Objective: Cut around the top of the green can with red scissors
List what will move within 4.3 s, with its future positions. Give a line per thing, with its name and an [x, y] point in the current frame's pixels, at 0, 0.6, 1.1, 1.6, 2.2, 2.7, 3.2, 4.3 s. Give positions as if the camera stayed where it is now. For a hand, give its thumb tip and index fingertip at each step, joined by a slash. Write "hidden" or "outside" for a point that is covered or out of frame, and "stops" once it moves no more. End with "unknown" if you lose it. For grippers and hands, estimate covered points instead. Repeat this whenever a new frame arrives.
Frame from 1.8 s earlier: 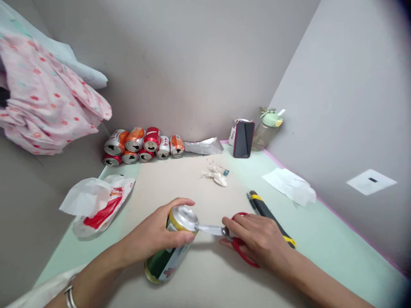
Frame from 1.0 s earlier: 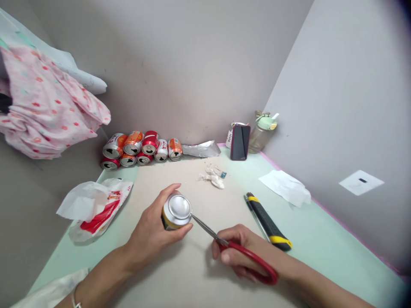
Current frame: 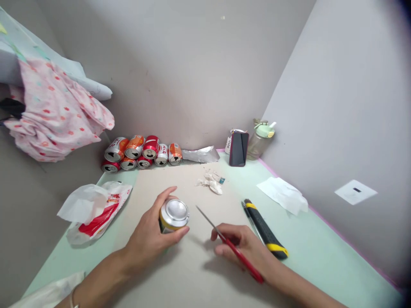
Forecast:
green drink can: [173, 217] [172, 220] [171, 227] [168, 227] [165, 226] [169, 224] [169, 220] [172, 213]
red-handled scissors: [230, 245] [229, 234] [230, 232] [217, 128] [231, 223] [231, 231] [230, 230] [225, 231]
left hand: [184, 223]/[176, 189] [184, 221]/[176, 201] [185, 219]/[176, 200] [181, 212]/[175, 190] [179, 225]/[171, 197] [182, 228]/[179, 198] [182, 225]/[179, 199] [184, 223]/[179, 197]
right hand: [211, 249]/[216, 246] [213, 241]/[213, 229] [216, 232]/[212, 222] [215, 132]/[215, 128] [217, 233]/[217, 221] [220, 239]/[221, 228] [219, 240]/[222, 229] [215, 239]/[225, 235]

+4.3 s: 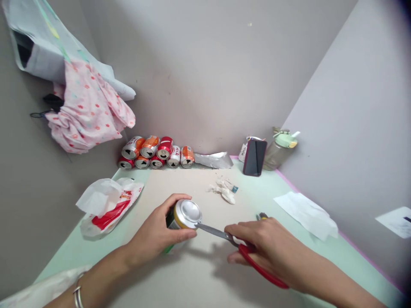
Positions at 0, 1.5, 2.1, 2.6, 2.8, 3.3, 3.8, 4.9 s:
green drink can: [184, 218] [181, 221] [179, 212] [180, 229] [180, 229] [184, 224] [181, 218] [182, 241]
left hand: [196, 231]/[191, 201] [196, 227]/[188, 199] [189, 220]/[183, 196] [199, 231]/[194, 207] [198, 234]/[192, 202] [194, 238]/[193, 211] [193, 228]/[187, 201] [201, 265]/[199, 218]
right hand: [228, 254]/[239, 251] [224, 256]/[233, 240] [226, 243]/[234, 239] [227, 263]/[238, 244] [228, 266]/[238, 245] [227, 264]/[236, 252] [226, 259]/[237, 253] [225, 266]/[235, 256]

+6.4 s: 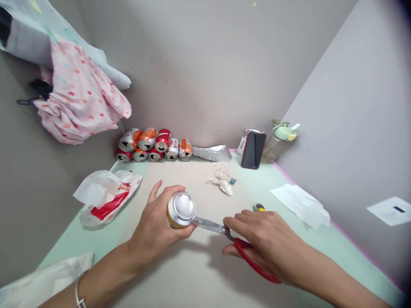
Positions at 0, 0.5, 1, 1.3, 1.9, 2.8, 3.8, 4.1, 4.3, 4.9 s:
green drink can: [180, 210] [182, 232] [183, 212] [183, 213] [176, 234] [179, 218] [183, 211] [183, 212] [182, 220] [178, 236]
red-handled scissors: [234, 239] [240, 245] [237, 240] [242, 245] [230, 227] [238, 239] [236, 238] [239, 238] stops
left hand: [190, 219]/[185, 194] [199, 243]/[199, 214] [190, 215]/[188, 193] [193, 220]/[189, 196] [197, 224]/[194, 206] [197, 226]/[190, 198] [192, 218]/[189, 196] [197, 225]/[190, 200] [201, 231]/[193, 206] [202, 237]/[196, 214]
right hand: [225, 246]/[235, 240] [230, 253]/[241, 245] [231, 242]/[240, 240] [230, 256]/[247, 253] [227, 227]/[227, 223] [227, 244]/[235, 238] [229, 242]/[239, 240] [231, 242]/[240, 240] stops

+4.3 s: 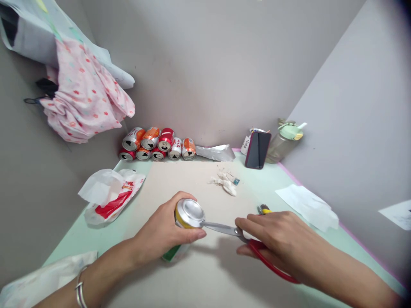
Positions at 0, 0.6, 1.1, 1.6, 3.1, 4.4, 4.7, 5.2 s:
green drink can: [186, 220] [182, 236] [178, 245] [178, 241] [185, 218] [184, 212] [185, 214] [188, 218]
red-handled scissors: [247, 240] [246, 241] [244, 240] [239, 234] [242, 240] [244, 240] [246, 242] [245, 246]
left hand: [205, 231]/[197, 206] [207, 238]/[200, 214] [206, 237]/[201, 218] [203, 233]/[200, 216] [203, 236]/[198, 203] [202, 223]/[194, 197] [203, 228]/[195, 199] [206, 236]/[198, 204]
right hand: [238, 242]/[246, 241] [238, 241]/[247, 241] [236, 238]/[245, 238] [232, 233]/[239, 232] [232, 259]/[242, 243] [233, 258]/[249, 245] [233, 259]/[248, 244] [232, 264]/[245, 249]

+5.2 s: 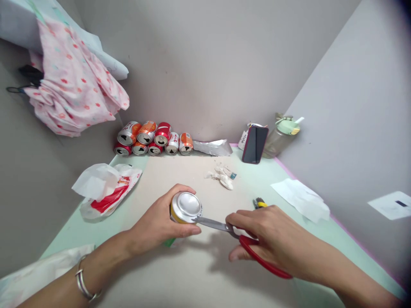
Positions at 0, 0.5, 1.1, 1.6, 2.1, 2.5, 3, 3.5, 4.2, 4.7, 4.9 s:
green drink can: [184, 211] [178, 201] [186, 177] [183, 185] [178, 183] [181, 190] [185, 197] [185, 213] [183, 224] [185, 216] [185, 217]
red-handled scissors: [240, 237] [231, 232] [248, 214] [246, 238] [240, 236] [237, 237] [232, 226] [231, 238] [232, 250] [232, 244] [234, 244]
left hand: [201, 228]/[195, 197] [189, 208]/[183, 185] [177, 184]/[170, 165] [166, 170]/[180, 174] [169, 176]/[169, 166] [167, 170]/[176, 183] [198, 223]/[190, 182] [198, 249]/[197, 197] [191, 259]/[199, 203] [198, 244]/[198, 204] [199, 247]/[199, 202]
right hand: [227, 254]/[240, 240] [221, 235]/[233, 233] [225, 214]/[235, 218] [224, 242]/[230, 244] [232, 223]/[225, 249] [217, 238]/[226, 237] [225, 228]/[229, 222] [220, 257]/[226, 234] [219, 276]/[225, 253] [219, 261]/[225, 241] [220, 261]/[227, 243]

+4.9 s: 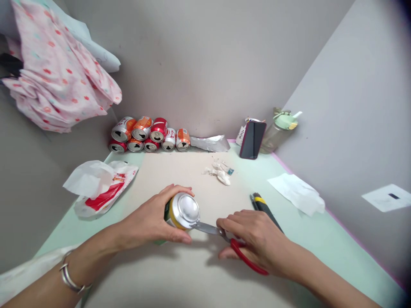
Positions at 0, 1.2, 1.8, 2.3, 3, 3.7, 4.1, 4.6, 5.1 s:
green drink can: [181, 213] [177, 201] [181, 208] [180, 205] [178, 202] [182, 210] [178, 201] stops
red-handled scissors: [230, 239] [230, 231] [232, 237] [231, 234] [230, 231] [233, 239] [230, 239] [232, 239] [232, 228]
left hand: [194, 243]/[195, 198] [189, 212]/[185, 188] [192, 226]/[192, 197] [188, 213]/[187, 189] [190, 213]/[185, 189] [191, 226]/[193, 196] [186, 207]/[184, 187] [187, 205]/[184, 186] [194, 215]/[187, 189]
right hand: [216, 256]/[223, 237] [218, 239]/[227, 229] [219, 256]/[228, 237] [218, 242]/[228, 234] [218, 243]/[227, 232] [220, 252]/[228, 236] [215, 246]/[231, 243] [216, 249]/[235, 248] [220, 245]/[227, 226]

